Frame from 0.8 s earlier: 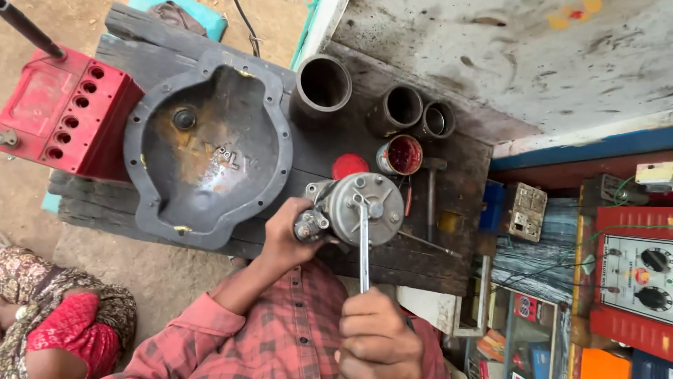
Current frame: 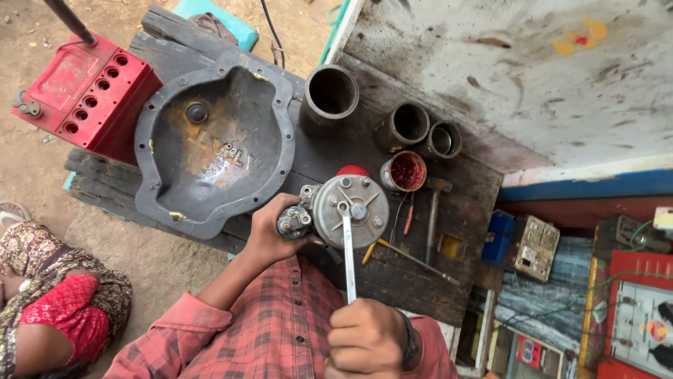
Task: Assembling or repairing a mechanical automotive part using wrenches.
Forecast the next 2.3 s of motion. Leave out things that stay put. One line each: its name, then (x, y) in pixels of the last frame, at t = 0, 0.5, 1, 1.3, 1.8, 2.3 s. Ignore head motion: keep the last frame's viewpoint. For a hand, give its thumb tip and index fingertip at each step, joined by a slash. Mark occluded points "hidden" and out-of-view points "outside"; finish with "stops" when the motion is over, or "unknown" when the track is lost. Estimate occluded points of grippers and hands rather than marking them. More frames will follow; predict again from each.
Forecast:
silver combination wrench: (348, 256) (351, 249) (361, 245) (366, 241) (359, 247) (356, 248)
right hand: (331, 365)/(331, 356) (368, 361)/(350, 352) (391, 358)/(388, 348) (413, 342)/(409, 335) (387, 357)/(394, 345) (412, 347)/(407, 336)

